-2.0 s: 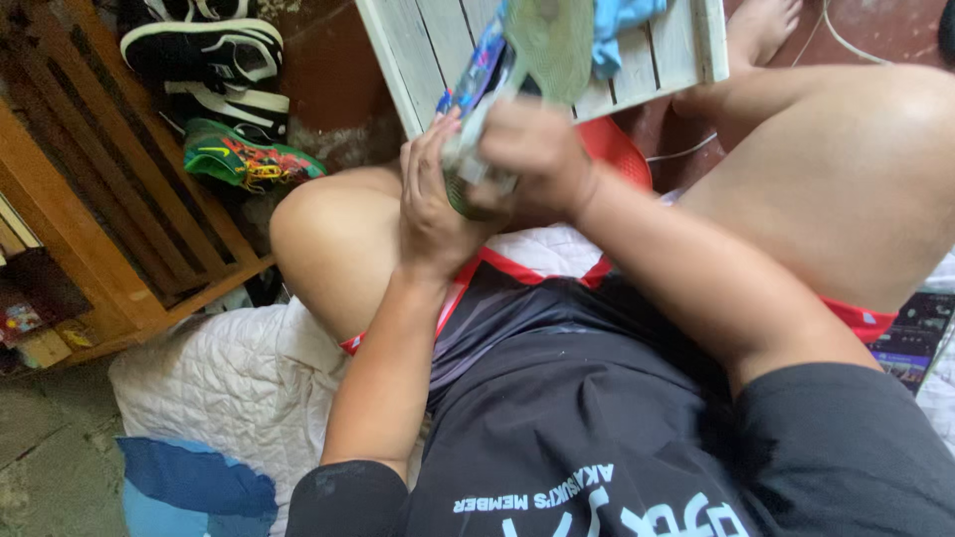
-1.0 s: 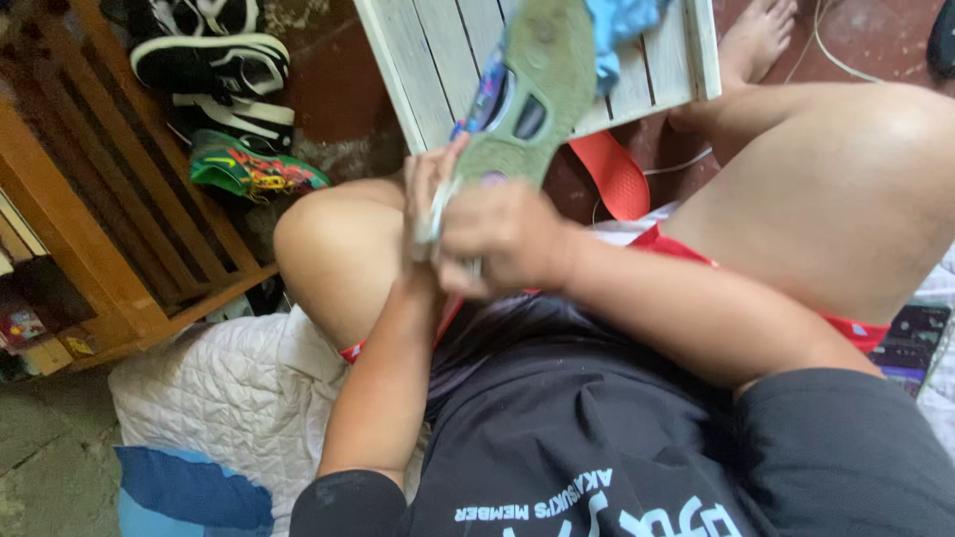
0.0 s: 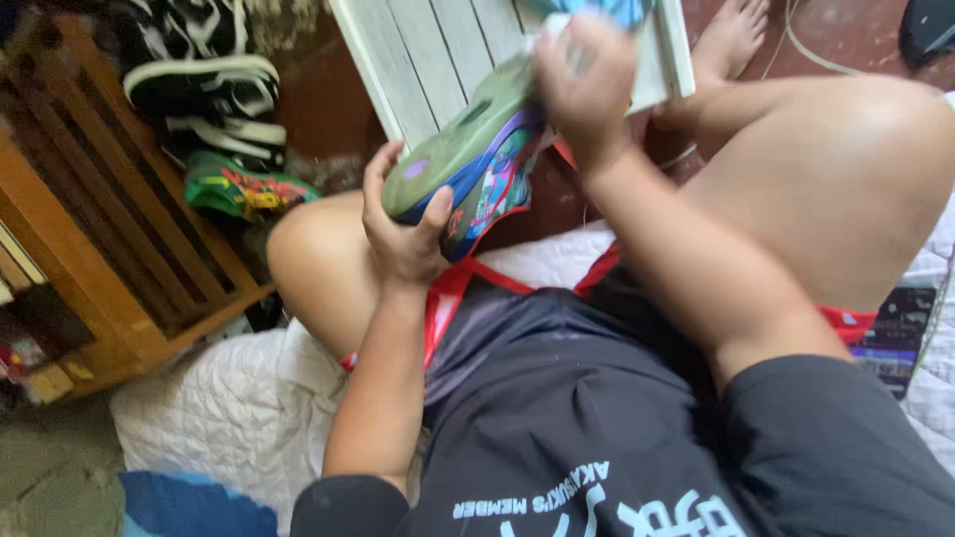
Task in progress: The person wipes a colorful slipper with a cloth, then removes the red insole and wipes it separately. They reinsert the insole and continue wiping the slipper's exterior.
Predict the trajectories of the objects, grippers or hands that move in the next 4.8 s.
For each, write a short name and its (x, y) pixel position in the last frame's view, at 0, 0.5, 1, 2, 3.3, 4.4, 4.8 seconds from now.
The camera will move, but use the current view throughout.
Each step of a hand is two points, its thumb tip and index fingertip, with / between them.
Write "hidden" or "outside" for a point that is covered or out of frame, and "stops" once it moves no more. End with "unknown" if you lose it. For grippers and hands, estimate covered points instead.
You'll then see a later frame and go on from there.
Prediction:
colorful blue patterned shoe with pink tongue: (480, 157) (487, 156) (485, 162) (478, 126) (526, 215) (472, 192) (478, 189)
crumpled off-white cloth: (555, 33) (549, 38) (545, 42) hidden (615, 134) (539, 295) (594, 321)
left hand: (442, 189)/(400, 146) (452, 190)/(419, 156) (448, 190)/(433, 155) (426, 182)/(447, 169) (458, 246)/(523, 198) (374, 204)/(439, 176) (382, 212)/(446, 159)
right hand: (512, 46)/(522, 61) (514, 61)/(538, 57) (520, 76)/(531, 61) (494, 115)/(510, 111) (674, 28)/(665, 68) (555, 322)/(562, 306) (584, 286)/(592, 260)

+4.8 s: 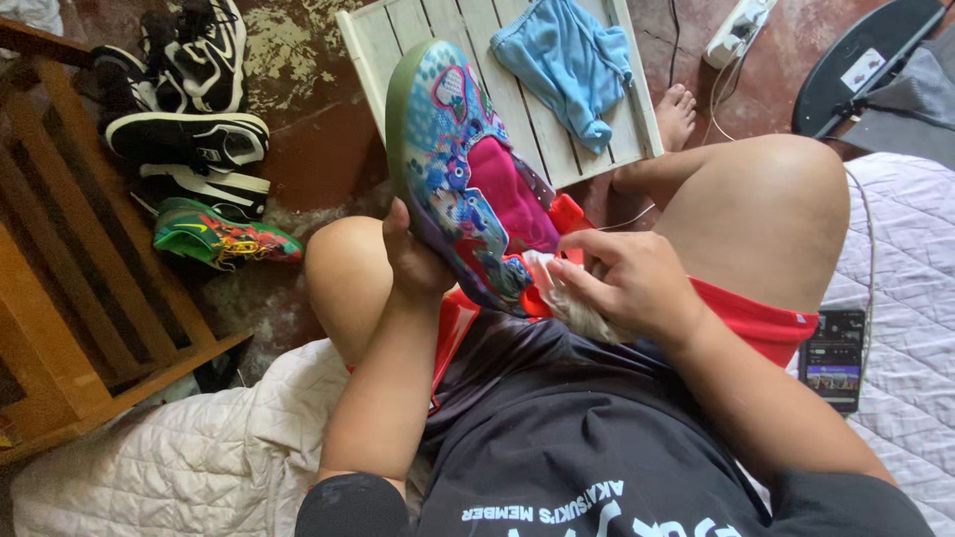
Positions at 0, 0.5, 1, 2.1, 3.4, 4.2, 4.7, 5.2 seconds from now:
colorful blue patterned shoe with pink tongue: (470, 186) (498, 185) (537, 160) (500, 134) (501, 150) (522, 182) (523, 147) (541, 151)
crumpled off-white cloth: (575, 301) (620, 311) (556, 258) (475, 165) (478, 219) (571, 107) (489, 190) (499, 191)
left hand: (385, 199)/(442, 164) (400, 179)/(444, 156) (481, 206)/(533, 224) (444, 177)/(490, 149) (413, 181)/(479, 176) (497, 170)/(506, 219) (470, 177)/(503, 171) (482, 173)/(529, 168)
right hand: (564, 266)/(569, 248) (612, 235)/(585, 235) (574, 218)/(548, 219) (491, 183)/(490, 164) (489, 244)/(499, 212) (569, 108)/(584, 105) (500, 204)/(505, 196) (505, 204)/(522, 203)

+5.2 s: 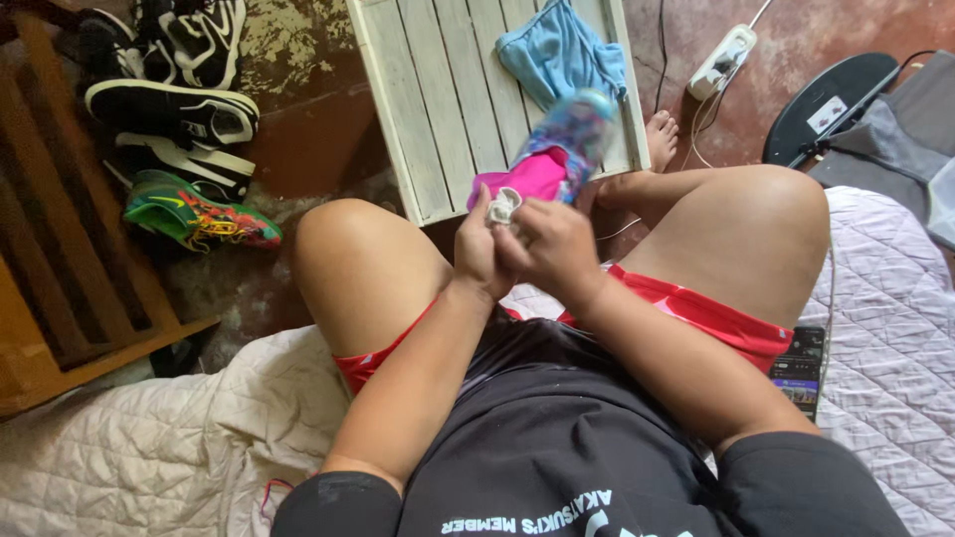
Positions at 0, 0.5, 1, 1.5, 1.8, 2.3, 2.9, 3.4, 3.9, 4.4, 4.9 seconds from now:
colorful blue patterned shoe with pink tongue: (545, 172) (559, 174) (522, 157) (504, 134) (508, 136) (486, 155) (517, 156) (501, 153) (503, 153) (506, 153) (511, 156)
crumpled off-white cloth: (504, 207) (504, 203) (489, 203) (602, 130) (607, 124) (597, 126) (489, 132) (491, 100) (537, 137) (499, 207) (607, 132)
left hand: (485, 188)/(532, 187) (483, 187)/(532, 186) (458, 184)/(506, 175) (486, 173)/(474, 149) (520, 196)/(526, 126) (445, 82)/(437, 117) (447, 126)/(476, 107) (446, 133)/(484, 109) (432, 122)/(488, 102) (488, 127)/(498, 102) (541, 180)/(512, 119)
right hand: (509, 221)/(526, 221) (512, 217)/(527, 221) (507, 213)/(523, 211) (636, 96)/(623, 123) (645, 93)/(633, 121) (632, 97)/(619, 102) (471, 157)/(483, 148) (482, 104)/(502, 96) (543, 106)/(541, 110) (489, 166)/(490, 166) (643, 86)/(633, 93)

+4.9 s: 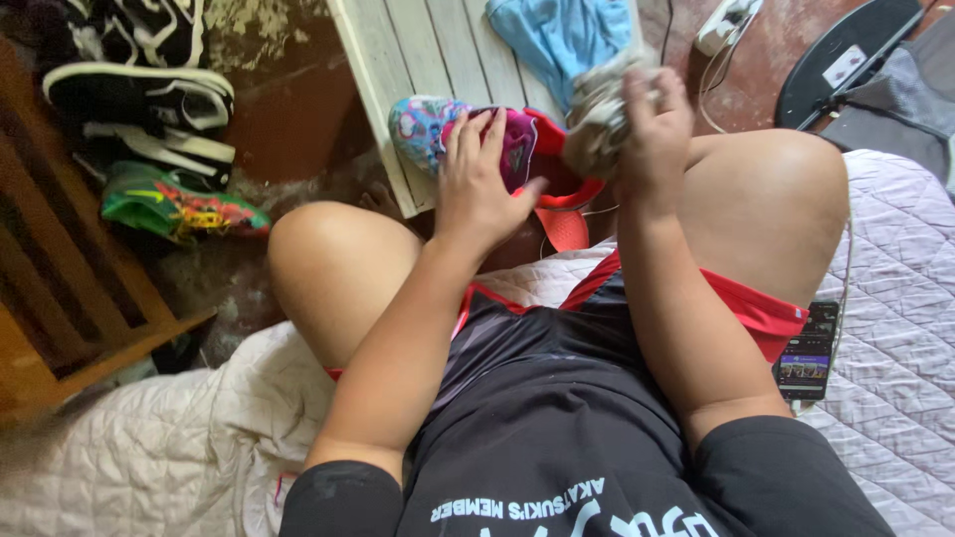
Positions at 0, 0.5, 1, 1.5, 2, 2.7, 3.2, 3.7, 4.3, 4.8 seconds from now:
colorful blue patterned shoe with pink tongue: (500, 146) (466, 145) (460, 148) (449, 136) (469, 134) (427, 151) (419, 153) (482, 160) (494, 191) (481, 193)
crumpled off-white cloth: (600, 116) (528, 150) (496, 170) hidden hidden hidden (498, 236) hidden hidden (516, 269)
left hand: (533, 170)/(499, 106) (452, 115)/(435, 103) (438, 92)/(429, 99) (434, 72)/(419, 81) (407, 31)/(394, 28) (352, 90)/(407, 77) (321, 69)/(397, 50) (432, 133)/(496, 137) (480, 133)/(514, 121) (466, 122)/(513, 137)
right hand: (637, 66)/(626, 74) (529, 156)/(542, 123) (516, 190)/(513, 176) (497, 193)/(485, 184) (460, 147)/(451, 128) (449, 213)/(437, 174) (511, 216)/(491, 202) (483, 190)/(462, 159) (490, 274)/(473, 250) (513, 293)/(489, 285)

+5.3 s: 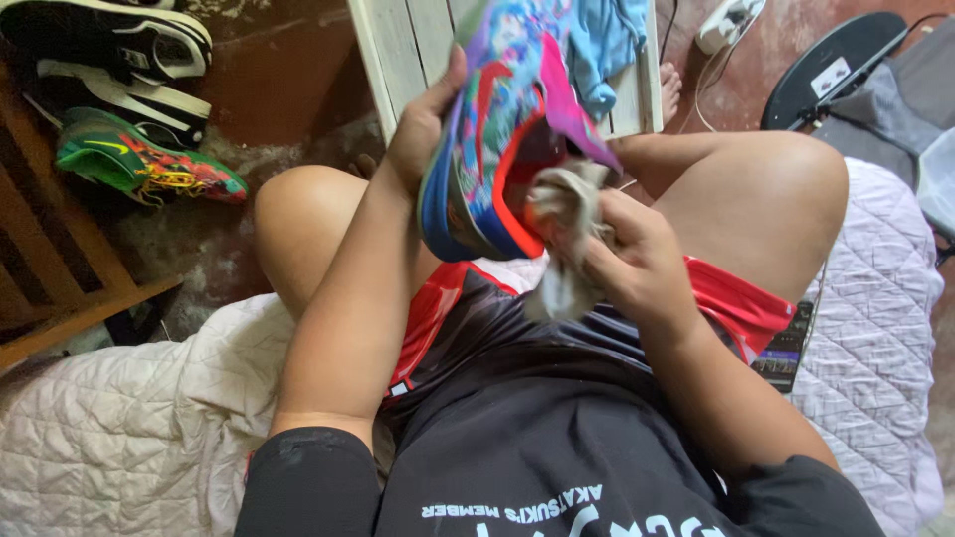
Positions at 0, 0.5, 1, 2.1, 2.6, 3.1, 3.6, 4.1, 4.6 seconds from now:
colorful blue patterned shoe with pink tongue: (504, 127) (538, 135) (506, 144) (471, 58) (501, 4) outside outside (366, 12) outside
crumpled off-white cloth: (564, 231) (566, 221) (567, 211) (495, 63) stops
red insole: (556, 204) (556, 204) (556, 204) (556, 204) (556, 204) (556, 204) (556, 204) (526, 197) (497, 190)
left hand: (456, 48)/(535, 62) (518, 105)/(538, 80) (495, 76)/(542, 85) (387, 70)/(425, 66) (463, 28)/(447, 1) outside (339, 6)/outside (295, 2)/(323, 5) outside
right hand: (583, 236)/(569, 203) (527, 175)/(514, 157) (577, 239)/(553, 204) (533, 115)/(535, 71) (555, 99)/(535, 24) (532, 190)/(530, 191) (505, 112)/(508, 109) (506, 51)/(514, 44) (468, 119)/(472, 102)

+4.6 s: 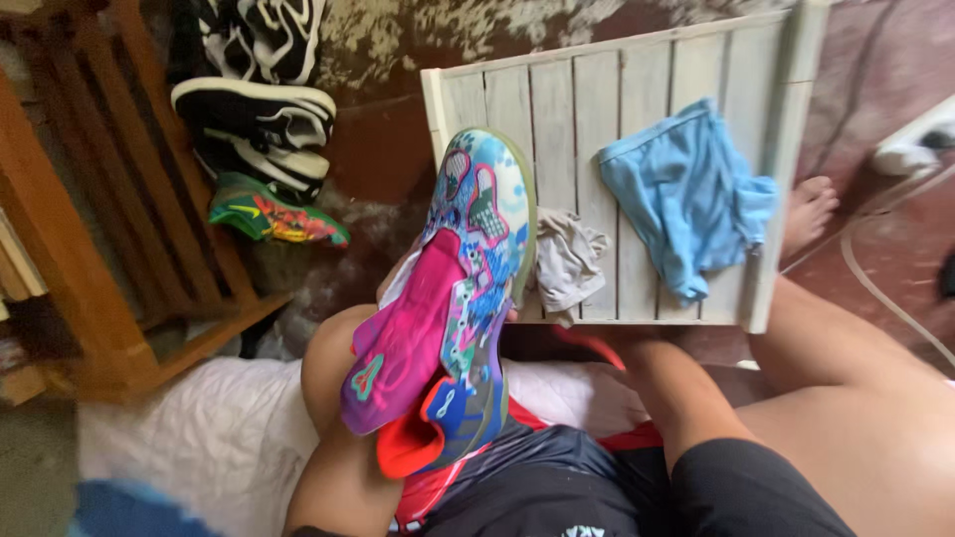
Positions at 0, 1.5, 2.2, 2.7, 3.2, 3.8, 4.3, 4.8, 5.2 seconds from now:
colorful blue patterned shoe with pink tongue: (451, 306) (570, 511) outside stops
crumpled off-white cloth: (569, 261) hidden hidden (779, 337) (624, 357) (597, 307) (651, 285) (614, 293) (570, 369)
red insole: (589, 346) (721, 501) (603, 347) (557, 294) (608, 328) (579, 304) (613, 331) (602, 311) (600, 303)
left hand: (395, 253)/(438, 232) (532, 328)/(536, 296) (561, 410)/(598, 339) (522, 345)/(590, 331) (558, 365)/(620, 386) (522, 345)/(590, 335) (566, 360)/(633, 354) (553, 328)/(617, 331) (542, 326)/(616, 331)
right hand: (566, 298)/(575, 274) outside (695, 328)/(660, 305) (849, 433)/(843, 433) (622, 381)/(623, 383) (559, 397)/(584, 398) (623, 339)/(644, 337) (591, 389)/(596, 394) (567, 421)/(560, 420)

